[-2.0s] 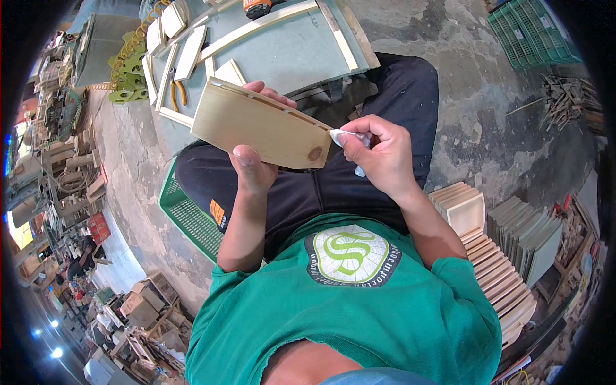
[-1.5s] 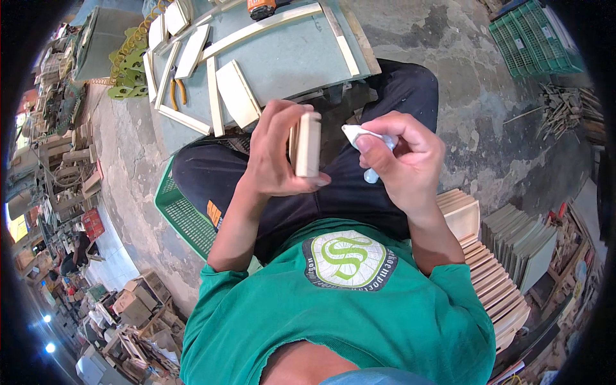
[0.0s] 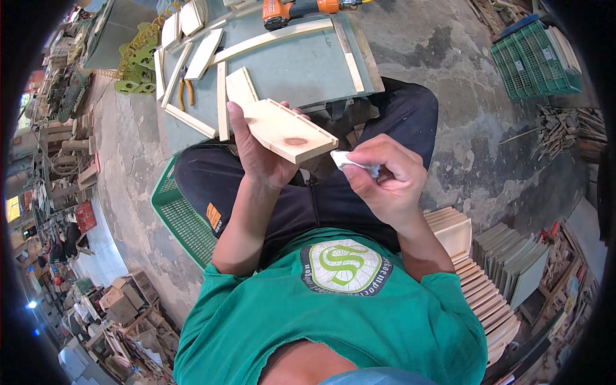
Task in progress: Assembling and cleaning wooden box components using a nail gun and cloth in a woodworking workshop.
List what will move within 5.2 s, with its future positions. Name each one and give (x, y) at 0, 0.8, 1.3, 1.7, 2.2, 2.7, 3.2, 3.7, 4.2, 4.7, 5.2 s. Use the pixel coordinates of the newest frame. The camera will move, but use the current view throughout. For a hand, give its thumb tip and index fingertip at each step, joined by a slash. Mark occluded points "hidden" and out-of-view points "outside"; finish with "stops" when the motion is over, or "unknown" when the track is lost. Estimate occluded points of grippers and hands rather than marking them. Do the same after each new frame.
tapered wooden panel with a dark knot: (287, 130) (287, 131) (309, 111) (305, 86) stops
small white cloth: (354, 163) (357, 158) (382, 140) (377, 139) (258, 45) (237, 33) stops
thin white square board: hidden hidden hidden hidden hidden hidden (385, 153) (376, 147) (409, 193) (485, 113) (472, 87)
left hand: (225, 110)/(288, 104) (227, 108)/(290, 103) (289, 86)/(303, 88) (287, 73)/(267, 65) (196, 164)/(182, 159) (181, 168)/(173, 164) (164, 164)/(163, 162) (156, 165)/(153, 169) (219, 110)/(210, 110) (250, 98)/(214, 84) (244, 97)/(229, 91)
right hand: (345, 168)/(351, 156) (348, 161)/(353, 152) (385, 140)/(387, 123) (382, 133)/(381, 124) (247, 49)/(247, 42) (418, 58)/(416, 56) (391, 172)/(399, 173) (386, 165)/(400, 162) (411, 197)/(410, 197) (492, 168)/(495, 155) (495, 144)/(494, 136)

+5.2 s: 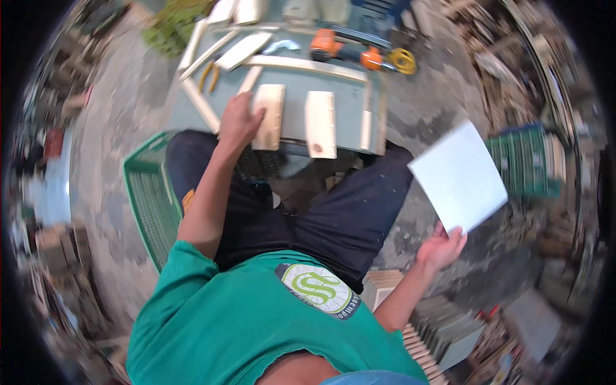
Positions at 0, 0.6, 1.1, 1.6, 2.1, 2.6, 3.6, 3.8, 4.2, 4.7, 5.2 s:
thin white square board: (459, 177) (418, 224) hidden hidden hidden hidden hidden hidden hidden hidden hidden
bundle of grooved wooden strips: hidden hidden (190, 212) (191, 215) (201, 218) (151, 211) (256, 162) (266, 160) (283, 169) (284, 177) (271, 175)
left hand: (262, 108)/(251, 96) (184, 174)/(184, 174) (222, 243)/(222, 249) (201, 220)/(199, 219) (202, 217)/(202, 215) (155, 205)/(158, 203) (233, 132)/(258, 129) (251, 131)/(271, 126) (277, 135)/(269, 114) (277, 133)/(269, 111) (261, 133)/(255, 118)
right hand: (461, 229)/(462, 222) (430, 223)/(422, 220) (435, 195)/(425, 198) (443, 166)/(434, 174) (457, 172)/(449, 180) (347, 132)/(353, 120) (289, 195)/(295, 186) (287, 200)/(295, 185) (294, 206)/(301, 194) (300, 215)/(301, 197) (308, 230)/(296, 202)

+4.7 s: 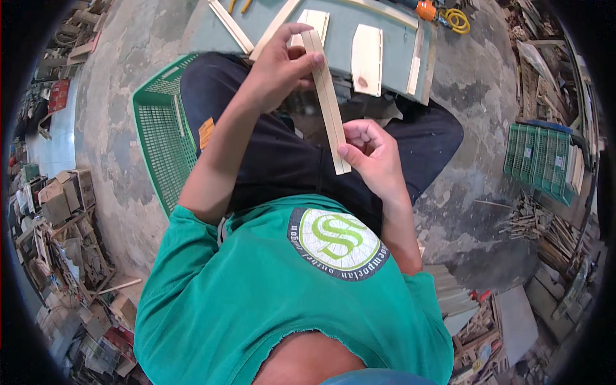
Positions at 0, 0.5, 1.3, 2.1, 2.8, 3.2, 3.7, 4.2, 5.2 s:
bundle of grooved wooden strips: (326, 102) (310, 99) (265, 106) (226, 101) (232, 99) (237, 101) (234, 99) (224, 97) (263, 84)
pale wooden strip: (275, 25) (275, 25) (275, 25) (275, 25) (274, 30) (276, 36) (248, 3) stops
pale grooved wooden strip: (231, 26) (231, 26) (231, 26) (231, 26) (231, 26) (231, 26) (231, 26) (226, 24) (288, 46)
left hand: (321, 55)/(311, 33) (299, 55)/(291, 41) (248, 72)/(243, 65) (205, 79)/(197, 69) (212, 75)/(204, 61) (216, 76)/(207, 62) (218, 75)/(210, 61) (214, 75)/(208, 60) (244, 54)/(234, 33)
right hand: (338, 148)/(340, 128) (342, 167)/(334, 133) (312, 156)/(307, 132) (268, 57)/(275, 63) (290, 36)/(285, 33) (292, 43)/(287, 40) (255, 23)/(265, 14) (237, 44)/(243, 32) (309, 88)/(314, 75)

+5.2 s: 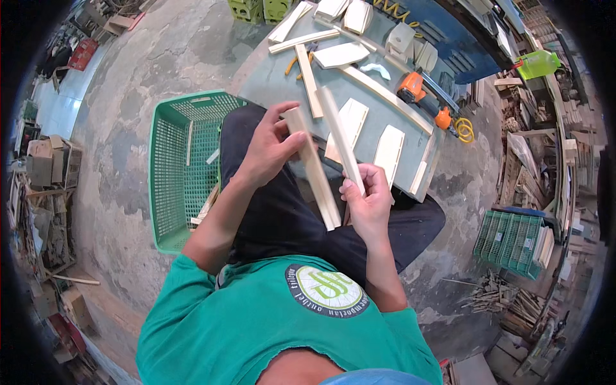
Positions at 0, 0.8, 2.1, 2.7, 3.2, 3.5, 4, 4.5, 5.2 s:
bundle of grooved wooden strips: (314, 168) (335, 183) (255, 161) (269, 177) (265, 154) (266, 151) (265, 154) (246, 168) (235, 171)
pale grooved wooden strip: (342, 141) (345, 181) (284, 79) (291, 92) stops
left hand: (305, 133)/(297, 106) (347, 146)/(345, 118) (229, 138)/(222, 125) (199, 161)/(201, 159) (249, 189)/(250, 191) (226, 212)/(221, 223) (225, 205)/(221, 212) (220, 196)/(221, 199) (209, 91)/(211, 96)
right hand: (346, 181)/(352, 170) (342, 213)/(348, 202) (289, 107)/(295, 97) (284, 199)/(283, 182) (275, 181)/(274, 165) (272, 178)/(275, 163) (271, 180)/(274, 164) (261, 186)/(261, 172) (254, 188)/(257, 173)

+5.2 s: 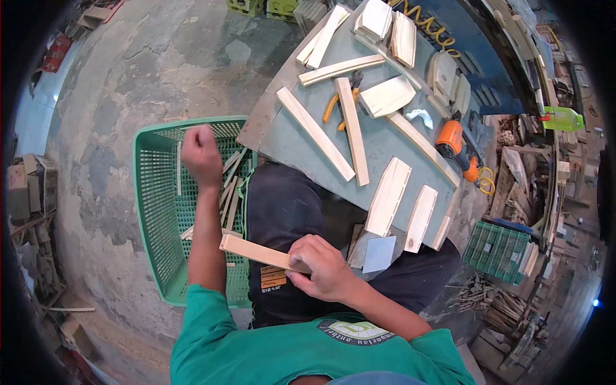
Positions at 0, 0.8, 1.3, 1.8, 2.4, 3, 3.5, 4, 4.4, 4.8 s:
bundle of grooved wooden strips: (267, 255) (267, 252) (290, 255) (285, 249) (283, 245) (282, 244) (283, 247) (286, 245) (290, 245) (290, 233)
thin grooved wooden strip: (342, 68) (415, 88) (533, 203) (542, 229) (536, 229) (517, 158) (460, 90) (351, 47) (341, 72) (336, 77)
left hand: (209, 126)/(211, 131) (327, 110)/(332, 80) (469, 215)/(505, 208) (489, 236)/(524, 231) (480, 238)/(509, 230) (437, 156)/(430, 153) (356, 114)/(371, 136) (324, 57)/(307, 55) (318, 86)/(299, 74) (178, 158)/(182, 163)
right hand: (292, 272)/(299, 262) (292, 267)/(296, 260) (299, 264)/(295, 256) (298, 255)/(291, 249) (293, 254)/(288, 247) (292, 253)/(286, 245) (295, 259)/(290, 247) (302, 259)/(295, 248) (306, 256)/(299, 241) (310, 256)/(314, 237)

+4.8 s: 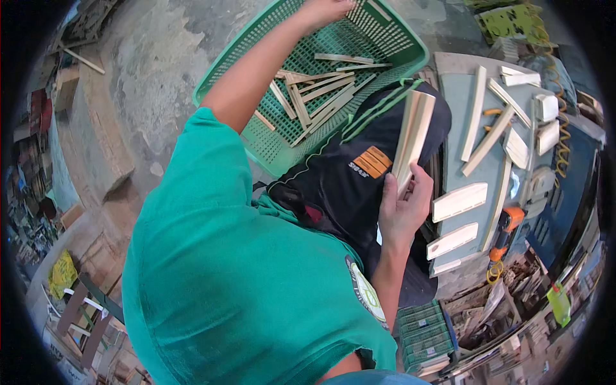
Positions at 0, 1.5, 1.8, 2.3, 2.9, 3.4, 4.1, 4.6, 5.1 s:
bundle of grooved wooden strips: (411, 144) (411, 139) (396, 148) stops
pair of grooved wooden strips: (281, 99) (330, 53) (365, 69) (458, 240) (440, 288) (446, 289) (440, 272) (444, 272) (449, 271)
left hand: (360, 13)/(353, 19) (319, 57)/(342, 66) (344, 64)/(375, 75) (435, 238)/(437, 223) (463, 270)/(490, 249) (478, 243)/(490, 212) (476, 240)/(490, 208) (456, 285)/(497, 263) (463, 189)/(490, 131)
right hand: (391, 177)/(412, 167) (399, 171)/(416, 158) (413, 176)/(425, 166) (422, 245)/(431, 234) (408, 267)/(417, 260) (403, 293)/(426, 272) (379, 271)/(404, 274) (384, 264)/(397, 273) (386, 244)/(404, 239)

